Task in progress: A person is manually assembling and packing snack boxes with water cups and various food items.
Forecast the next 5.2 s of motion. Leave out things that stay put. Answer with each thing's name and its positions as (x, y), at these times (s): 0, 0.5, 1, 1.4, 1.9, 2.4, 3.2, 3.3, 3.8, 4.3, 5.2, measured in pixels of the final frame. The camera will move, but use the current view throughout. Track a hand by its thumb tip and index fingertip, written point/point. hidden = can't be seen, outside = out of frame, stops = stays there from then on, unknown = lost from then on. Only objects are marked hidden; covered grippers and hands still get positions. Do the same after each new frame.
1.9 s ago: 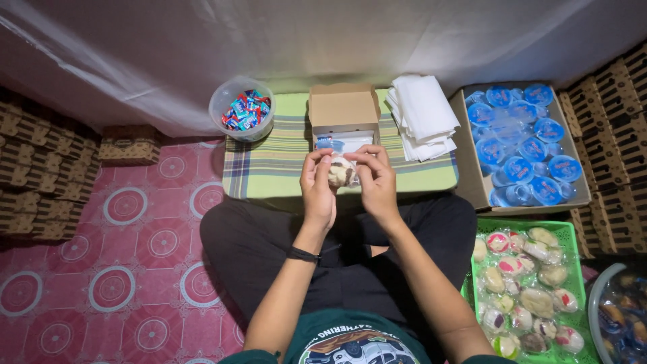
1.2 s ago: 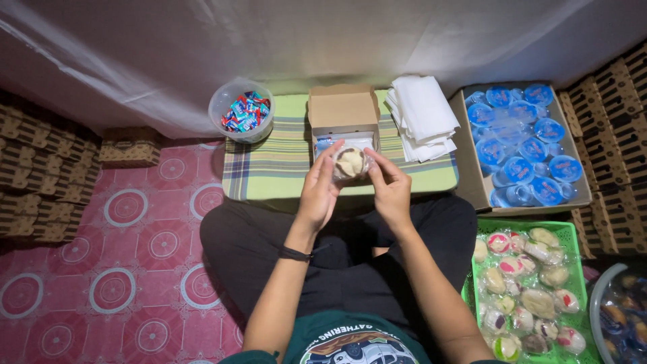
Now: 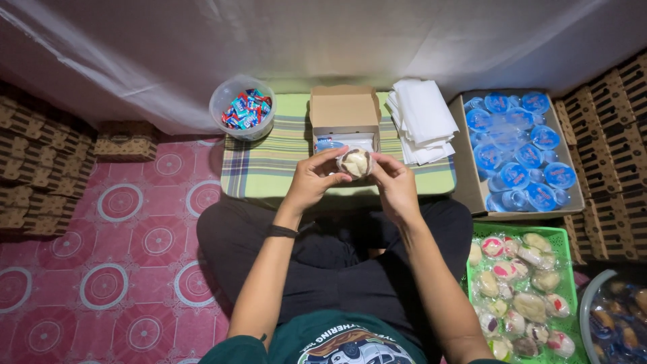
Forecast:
left hand: (352, 179)/(347, 147) (355, 175)/(355, 144) (345, 167)/(354, 142) (345, 171)/(350, 155) (343, 162)/(346, 159) (345, 155)/(347, 144) (314, 156)/(311, 148) (313, 156)/(310, 148) (312, 153)/(308, 166) (307, 153)/(306, 162) (304, 148)/(298, 159)
right hand: (366, 163)/(368, 154) (362, 175)/(373, 146) (361, 165)/(371, 149) (365, 168)/(372, 149) (364, 167)/(368, 169) (371, 163)/(371, 158) (382, 162)/(377, 155) (382, 162)/(377, 155) (385, 162)/(379, 156) (546, 232)/(543, 232) outside

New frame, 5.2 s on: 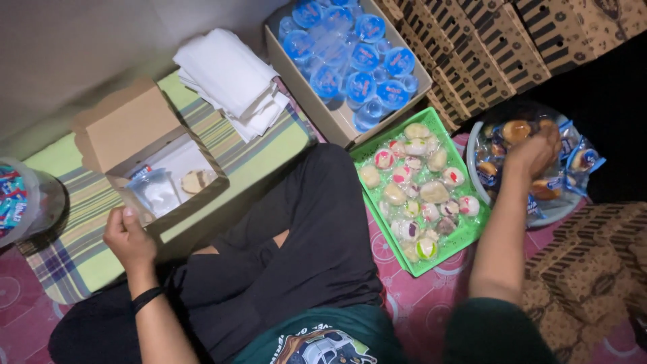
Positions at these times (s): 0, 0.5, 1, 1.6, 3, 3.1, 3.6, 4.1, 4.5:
golden pastry in clear wrapper: (547, 127) (454, 133) (252, 166) (193, 196) (177, 188) (174, 183) (175, 173) (184, 176) (187, 181)
left hand: (129, 210)/(136, 222) (131, 211)/(138, 217) (142, 225)/(133, 222) (166, 209)/(160, 195) (144, 204)/(139, 198) (142, 199)/(137, 193) (148, 186)/(144, 179) (162, 192)/(157, 177) (172, 196)/(161, 175)
right hand: (532, 138)/(545, 125) (474, 143)/(478, 134) (276, 156)/(272, 146) (202, 187)/(201, 171) (192, 173)/(191, 161) (191, 169)/(191, 156) (192, 163)/(188, 146) (205, 165)/(194, 161) (199, 174)/(183, 164)

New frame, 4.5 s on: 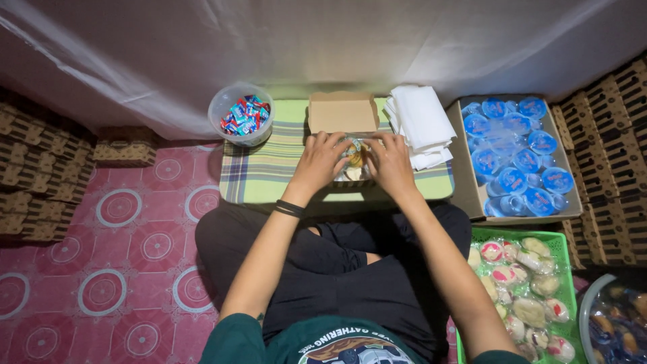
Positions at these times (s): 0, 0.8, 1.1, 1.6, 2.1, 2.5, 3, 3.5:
brown cardboard snack box: (343, 147) (343, 147) (343, 147) (350, 149) (351, 150) (351, 163) stops
left hand: (346, 159)/(351, 142) (346, 163)/(345, 151) (347, 151)/(342, 145) (319, 123)/(310, 115) (318, 126)/(314, 109) (318, 172)/(321, 148) (320, 188)/(322, 159) (319, 186)/(321, 159)
right hand: (368, 157)/(365, 144) (363, 163)/(361, 149) (371, 147)/(370, 141) (384, 123)/(393, 115) (386, 124)/(393, 109) (387, 173)/(383, 147) (379, 187)/(379, 159) (377, 186)/(377, 159)

